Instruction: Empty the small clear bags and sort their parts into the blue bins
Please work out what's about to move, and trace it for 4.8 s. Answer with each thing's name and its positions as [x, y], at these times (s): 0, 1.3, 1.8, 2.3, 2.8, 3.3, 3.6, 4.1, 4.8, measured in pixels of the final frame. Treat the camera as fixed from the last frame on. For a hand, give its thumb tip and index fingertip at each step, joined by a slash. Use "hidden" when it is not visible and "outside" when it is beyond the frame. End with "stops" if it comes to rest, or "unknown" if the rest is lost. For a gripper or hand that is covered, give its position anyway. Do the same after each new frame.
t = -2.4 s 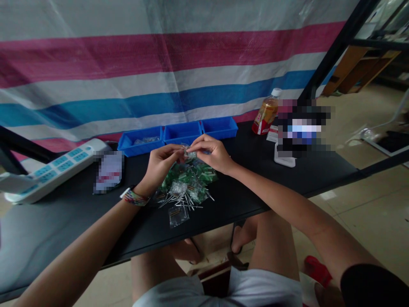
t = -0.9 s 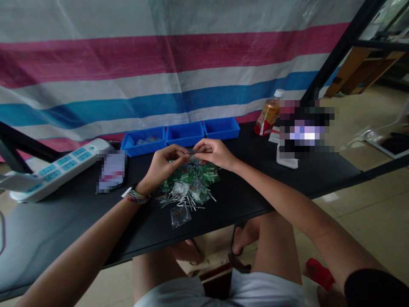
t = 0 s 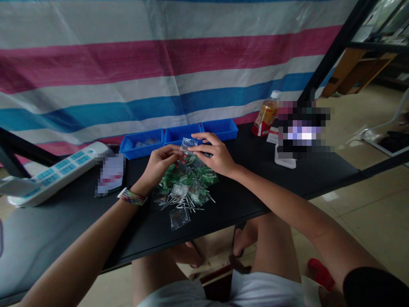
small clear bag of parts: hidden hidden [188, 154] [185, 159] [185, 158] [153, 139] hidden hidden hidden
small clear bag of parts: hidden hidden hidden hidden hidden [204, 161] [205, 163] [191, 156] [187, 164]
left hand: [185, 155]/[184, 153] [163, 144]/[167, 141] [190, 159]/[189, 159] [188, 162]/[183, 174] [186, 157]/[186, 160] [152, 140]/[148, 141] [142, 139]/[146, 139] [187, 160]/[186, 159] [180, 154]/[185, 171]
right hand: [196, 151]/[187, 152] [206, 152]/[205, 157] [193, 153]/[195, 149] [190, 161]/[192, 158] [195, 154]/[189, 157] [206, 162]/[205, 160] [207, 163]/[206, 166] [195, 153]/[196, 152] [194, 159]/[192, 160]

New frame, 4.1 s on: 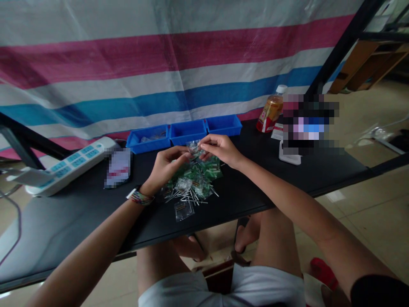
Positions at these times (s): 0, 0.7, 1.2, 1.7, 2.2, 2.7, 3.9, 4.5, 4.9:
small clear bag of parts: [195, 150] [192, 158] [184, 150] [147, 135] hidden hidden hidden hidden hidden
small clear bag of parts: hidden hidden hidden [227, 157] [224, 159] [198, 153] [192, 151] [182, 141] hidden
left hand: [191, 154]/[190, 154] [184, 148]/[189, 165] [182, 149]/[180, 147] [143, 137]/[140, 136] [150, 140]/[155, 134] [193, 154]/[192, 157] [189, 152]/[187, 147] [180, 145]/[175, 141] [151, 134]/[153, 134]
right hand: [199, 147]/[200, 147] [198, 153]/[196, 155] [207, 139]/[200, 134] [222, 147]/[219, 144] [222, 155]/[217, 151] [200, 147]/[202, 142] [199, 151]/[195, 143] [208, 139]/[207, 138] [218, 152]/[222, 150]

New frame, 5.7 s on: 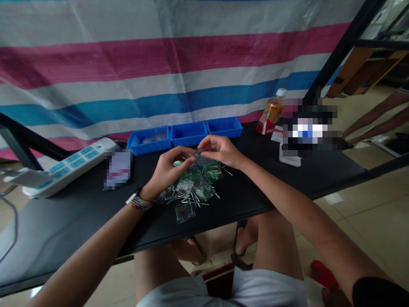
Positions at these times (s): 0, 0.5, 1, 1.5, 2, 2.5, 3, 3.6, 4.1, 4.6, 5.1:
small clear bag of parts: [201, 159] [195, 159] [194, 148] [192, 146] [194, 157] [155, 136] hidden hidden hidden hidden hidden
thin metal pin: hidden hidden hidden hidden hidden hidden hidden [194, 153] [199, 143] hidden hidden
left hand: [197, 159]/[195, 156] [195, 157]/[187, 167] [194, 155]/[191, 156] [193, 153]/[189, 157] [189, 150]/[190, 159] [150, 136]/[154, 137] [180, 148]/[182, 154] [191, 154]/[187, 161] [189, 155]/[188, 161] [190, 157]/[193, 154] [193, 159]/[195, 157]
right hand: [200, 156]/[200, 149] [196, 156]/[198, 153] [201, 153]/[198, 154] [197, 155]/[198, 144] [200, 154]/[201, 156] [218, 146]/[210, 147] [211, 148]/[210, 148] [196, 156]/[198, 154] [201, 146]/[201, 139] [206, 149]/[201, 151] [203, 152]/[199, 152]

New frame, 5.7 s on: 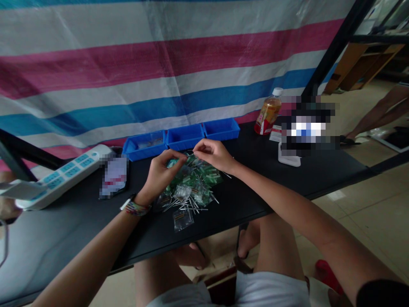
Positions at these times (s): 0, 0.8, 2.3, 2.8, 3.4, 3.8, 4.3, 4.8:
thin metal pin: hidden hidden [190, 152] [189, 157] [190, 154] [190, 155] [181, 137] [180, 138]
left hand: [187, 159]/[185, 160] [184, 156]/[182, 157] [183, 155]/[182, 161] [185, 156]/[183, 163] [184, 155]/[182, 162] [185, 157]/[182, 162] [178, 154]/[179, 159] [184, 161]/[187, 158]
right hand: [192, 155]/[194, 154] [194, 149]/[196, 145] [194, 153]/[197, 151] [192, 159]/[194, 157] [190, 156]/[196, 153] [189, 156]/[195, 153] [196, 142]/[196, 134] [204, 152]/[199, 153]

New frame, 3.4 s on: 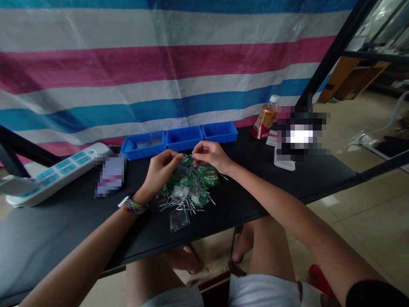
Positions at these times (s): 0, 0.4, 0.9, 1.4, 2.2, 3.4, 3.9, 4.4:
thin metal pin: [189, 155] [189, 156] [181, 138] [180, 139] hidden hidden hidden hidden
left hand: [184, 156]/[181, 163] [184, 159]/[181, 163] [178, 154]/[178, 160] [183, 162]/[186, 159] [189, 168]/[194, 163] [188, 162]/[190, 162] [183, 158]/[184, 165] [187, 160]/[184, 162]
right hand: [189, 157]/[195, 154] [188, 157]/[194, 155] [195, 144]/[195, 136] [203, 154]/[198, 155] [212, 151]/[204, 155] [188, 160]/[195, 155] [191, 160]/[196, 156] [192, 156]/[196, 154]

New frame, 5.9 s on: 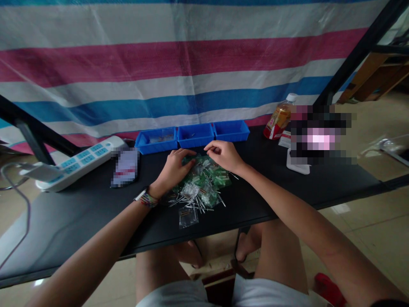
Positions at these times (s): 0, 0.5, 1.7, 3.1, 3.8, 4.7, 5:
small bag of green parts: hidden [190, 149] [197, 152] [235, 132] [235, 132] [235, 132] hidden
small bag of green parts: hidden hidden hidden [215, 153] [201, 154] [199, 150] [217, 129]
left hand: [195, 160]/[197, 156] [185, 147]/[181, 145] [197, 153]/[194, 157] [199, 164]/[203, 163] [197, 154]/[192, 155] [194, 149]/[194, 152] [195, 157]/[198, 157]
right hand: [208, 152]/[205, 152] [199, 155]/[199, 148] [207, 148]/[199, 147] [217, 149]/[216, 143] [202, 155]/[208, 151] [206, 151]/[205, 140] [222, 132]/[225, 130]

